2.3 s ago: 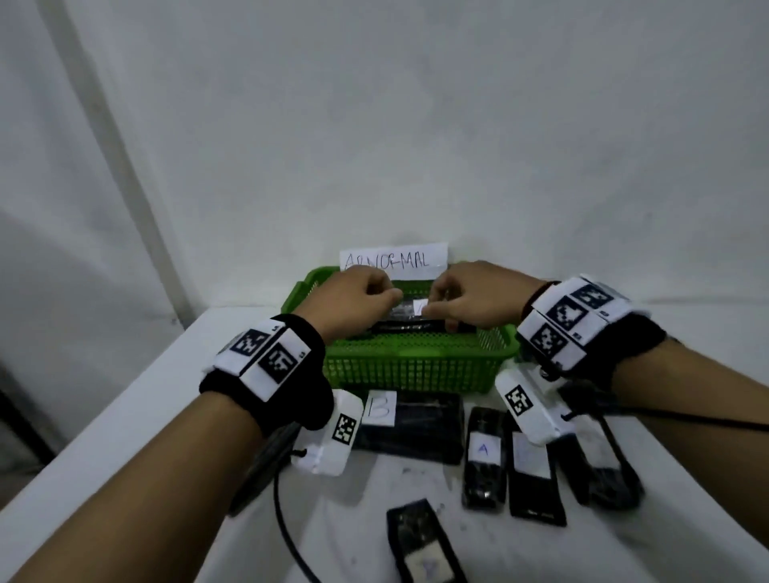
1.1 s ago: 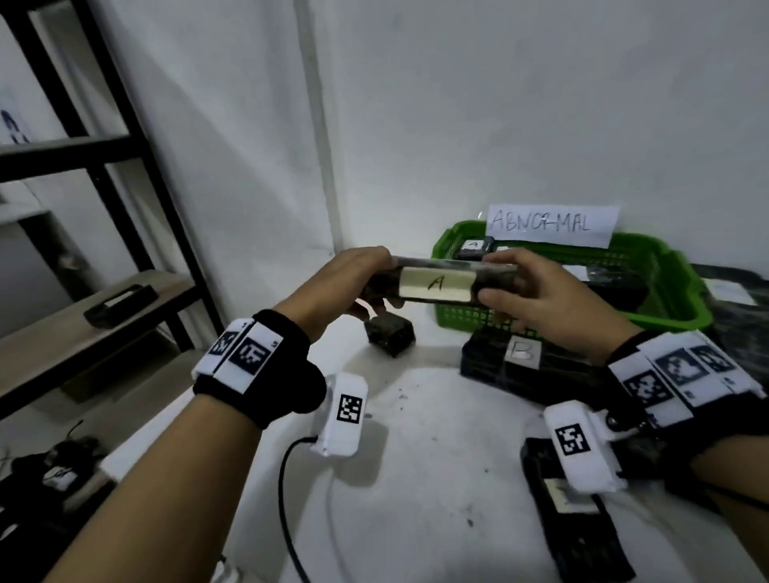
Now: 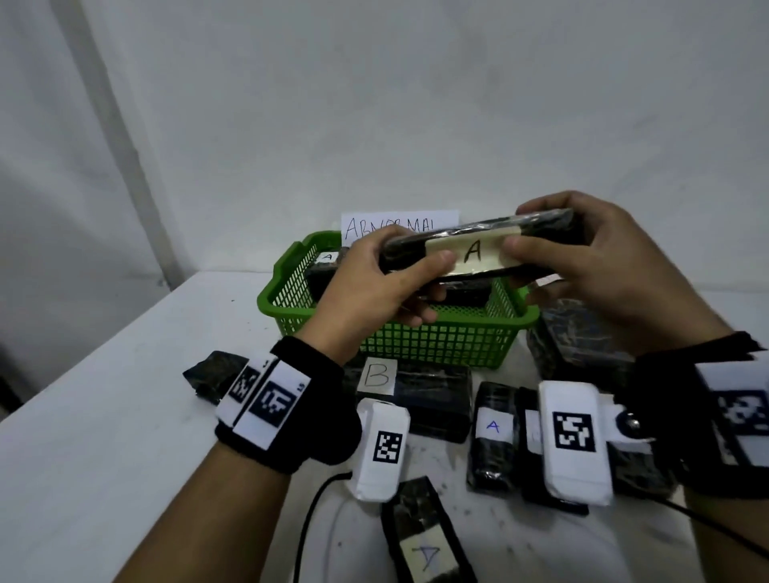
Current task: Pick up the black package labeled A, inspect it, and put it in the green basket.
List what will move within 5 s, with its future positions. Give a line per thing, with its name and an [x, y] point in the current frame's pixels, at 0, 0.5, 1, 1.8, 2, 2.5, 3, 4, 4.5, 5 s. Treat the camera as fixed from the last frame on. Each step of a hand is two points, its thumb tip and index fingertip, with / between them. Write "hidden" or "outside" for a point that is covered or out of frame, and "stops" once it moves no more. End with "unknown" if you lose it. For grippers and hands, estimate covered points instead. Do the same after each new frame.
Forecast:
slim black package with yellow label and black A: [481, 246] [459, 236] [449, 234] [464, 243] [469, 240] [468, 237] [470, 247] [480, 260] [486, 224] [506, 243]
left hand: [447, 254]/[432, 248] [431, 235]/[410, 232] [408, 204]/[405, 218] [426, 231]/[424, 219] [435, 243]/[423, 202] [432, 241]/[415, 224] [431, 247]/[409, 243] [430, 229]/[446, 210] [483, 239]/[482, 191] [452, 224]/[473, 178]
right hand: [502, 240]/[511, 215] [478, 239]/[502, 216] [474, 232]/[500, 227] [486, 242]/[506, 204] [494, 237]/[515, 210] [489, 240]/[518, 208] [485, 260]/[515, 232] [490, 261]/[501, 236] [500, 230]/[497, 185] [523, 238]/[496, 209]

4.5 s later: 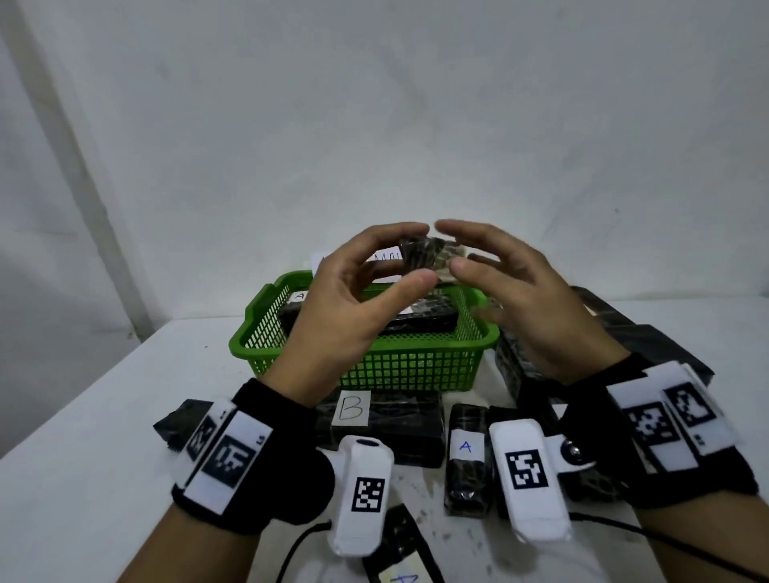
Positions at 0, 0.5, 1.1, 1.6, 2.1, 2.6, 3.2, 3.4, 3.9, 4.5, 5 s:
slim black package with yellow label and black A: [433, 257] [451, 272] [416, 268] [439, 295] [439, 256] [408, 280] [443, 307] [442, 294] [435, 275] [426, 275] [357, 294]
left hand: [429, 271]/[425, 229] [400, 259]/[417, 218] [417, 280]/[420, 281] [454, 321]/[440, 281] [434, 312]/[425, 255] [408, 298]/[401, 256] [409, 306]/[412, 267] [435, 332]/[434, 305] [431, 345]/[423, 292] [383, 312]/[388, 270] [322, 277]/[330, 274]
right hand: [446, 261]/[440, 222] [462, 268]/[441, 243] [442, 273]/[425, 237] [434, 273]/[440, 223] [465, 246]/[442, 231] [423, 283]/[421, 261] [444, 259]/[445, 236] [441, 270]/[466, 222] [437, 267]/[437, 233] [475, 221]/[451, 231] [390, 321]/[392, 264]

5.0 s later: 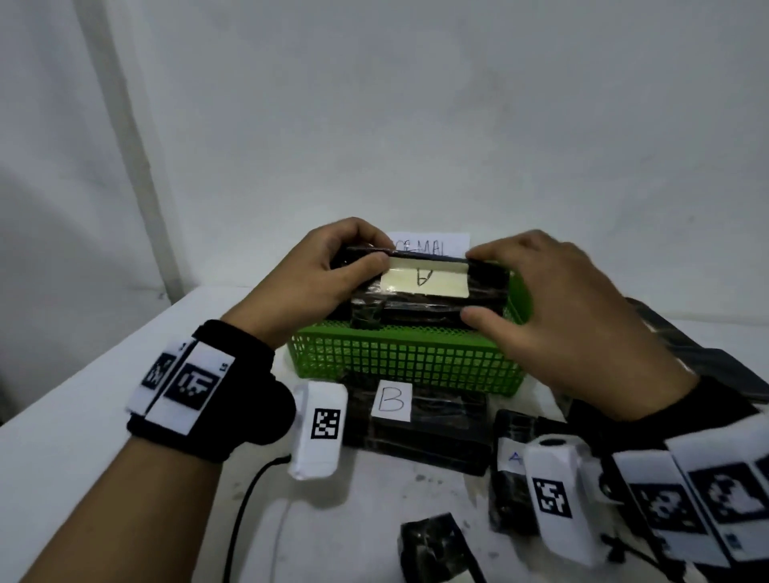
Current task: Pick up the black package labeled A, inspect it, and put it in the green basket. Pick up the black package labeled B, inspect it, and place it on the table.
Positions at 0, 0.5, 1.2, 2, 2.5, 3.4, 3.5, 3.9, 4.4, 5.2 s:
slim black package with yellow label and black A: [423, 279] [397, 300] [440, 329] [452, 329] stops
large black package labeled B: [415, 423] [415, 423] [415, 423] [415, 423] [415, 423] [395, 327] [406, 299] [481, 249] [504, 262] [481, 249]
left hand: [384, 256]/[394, 253] [347, 239]/[351, 246] [369, 288]/[367, 286] [358, 275]/[361, 280] [334, 312]/[322, 335] [305, 325]/[313, 324] [325, 292]/[334, 280] [450, 235]/[422, 216] [456, 220]/[440, 228] [450, 247]/[403, 207]
right hand: [459, 313]/[464, 249] [428, 307]/[414, 285] [465, 328]/[466, 318] [385, 278]/[404, 277] [394, 411]/[397, 368] [430, 337]/[462, 265] [449, 302]/[466, 261] [520, 239]/[541, 217] [575, 222]/[574, 227] [548, 251]/[547, 241]

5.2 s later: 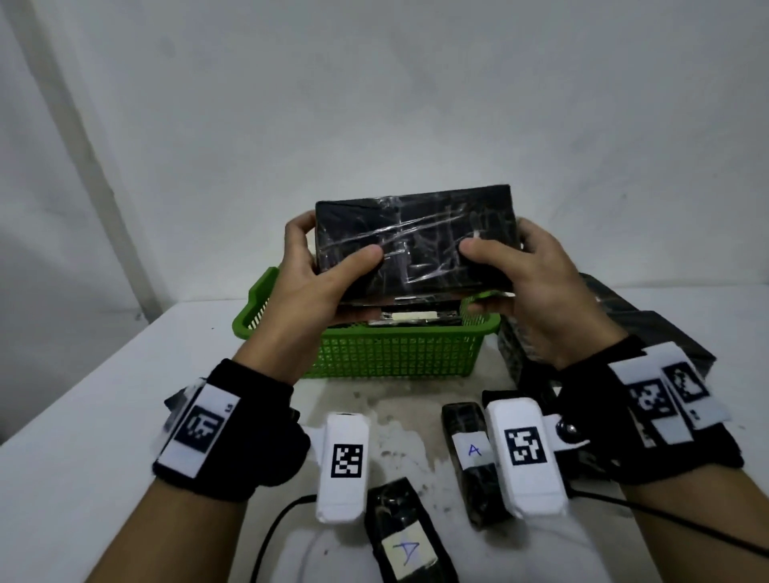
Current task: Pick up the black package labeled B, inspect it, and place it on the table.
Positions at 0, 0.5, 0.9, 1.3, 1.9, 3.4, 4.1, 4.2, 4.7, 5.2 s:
large black package labeled B: [416, 244] [464, 233] [452, 242] [441, 252] [441, 232] [471, 222] [414, 267] [424, 258] [434, 272] [421, 258]
left hand: [377, 246]/[338, 214] [390, 218]/[405, 211] [384, 236]/[394, 231] [391, 250]/[369, 220] [339, 208]/[393, 218] [425, 311]/[421, 227] [402, 252]/[413, 245] [413, 280]/[412, 240] [436, 293]/[419, 228] [425, 309]/[397, 208]
right hand: [464, 240]/[469, 231] [533, 211]/[511, 189] [483, 232]/[510, 221] [477, 235]/[477, 222] [499, 210]/[507, 189] [457, 229]/[481, 172] [443, 254]/[433, 209] [467, 213]/[478, 172] [442, 243]/[459, 178] [405, 268]/[414, 205]

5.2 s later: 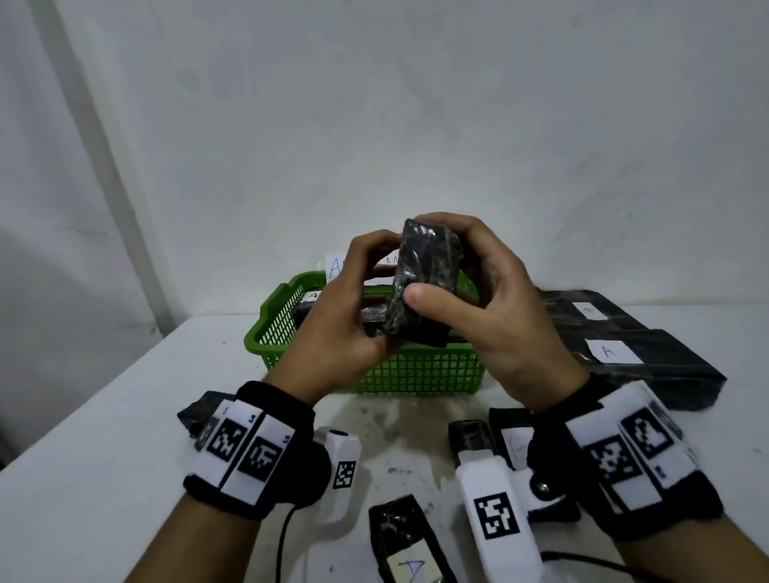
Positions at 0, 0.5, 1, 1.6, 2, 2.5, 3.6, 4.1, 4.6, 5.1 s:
large black package labeled B: [424, 280] [564, 285] outside [732, 448] [746, 474] outside stops
flat slim black package labeled B: [519, 450] [519, 450] [519, 450] [519, 450] [526, 470] hidden [452, 470] [429, 362] [421, 305] [456, 289]
narrow black package with white label and blue A: [471, 442] [471, 442] [471, 442] [471, 442] [471, 442] [422, 534] [348, 488] [354, 477] hidden hidden
black package with yellow label and blue A: [410, 553] [410, 553] [410, 553] [410, 553] [410, 553] outside [384, 542] [400, 539] stops
left hand: [430, 327]/[403, 230] [530, 354]/[475, 252] [642, 469]/[619, 416] [586, 480]/[588, 424] [473, 461]/[462, 402] [369, 557]/[358, 515] [403, 461]/[395, 426] [394, 351]/[377, 342] [414, 286]/[418, 255] [455, 307]/[453, 294]
right hand: [410, 288]/[419, 228] [537, 369]/[507, 222] outside/[688, 394] [717, 453]/[621, 386] [517, 484]/[483, 412] [393, 505]/[375, 469] [408, 433]/[415, 407] [418, 370]/[413, 339] [435, 295]/[424, 281] [464, 275]/[465, 258]

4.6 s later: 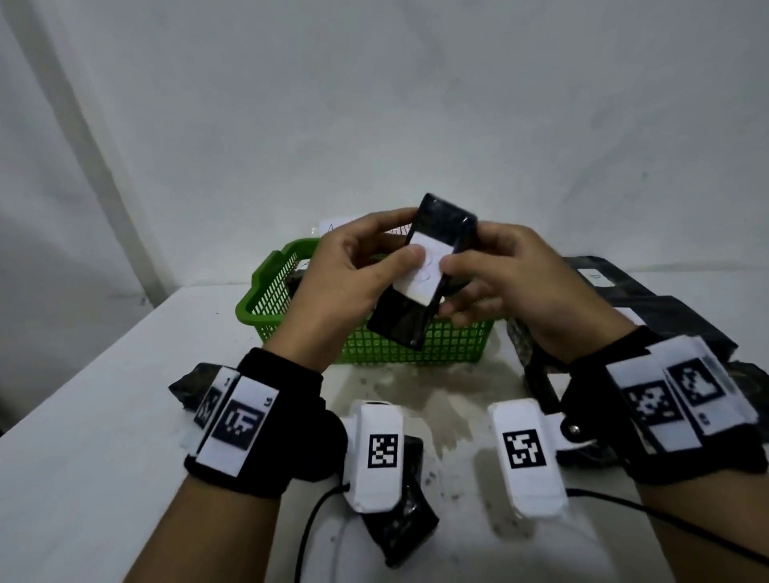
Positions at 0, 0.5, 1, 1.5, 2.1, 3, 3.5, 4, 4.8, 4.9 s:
flat slim black package labeled B: [423, 270] [468, 251] [445, 243] [477, 231] [479, 217] [481, 236] [464, 239] [457, 241] [443, 260] [429, 286]
left hand: [417, 250]/[420, 216] [461, 272]/[459, 259] [460, 280]/[433, 269] [453, 286]/[439, 264] [439, 269]/[428, 252] [443, 268]/[448, 231] [450, 263]/[451, 228] [457, 292]/[446, 232] [420, 244]/[444, 254] [425, 237]/[440, 250]
right hand: [439, 260]/[427, 245] [471, 237]/[472, 218] [464, 225]/[457, 222] [485, 221]/[471, 195] [497, 194]/[473, 182] [464, 245]/[460, 228] [465, 231]/[468, 209] [448, 277]/[449, 206] [443, 246]/[451, 206] [459, 216]/[447, 197]

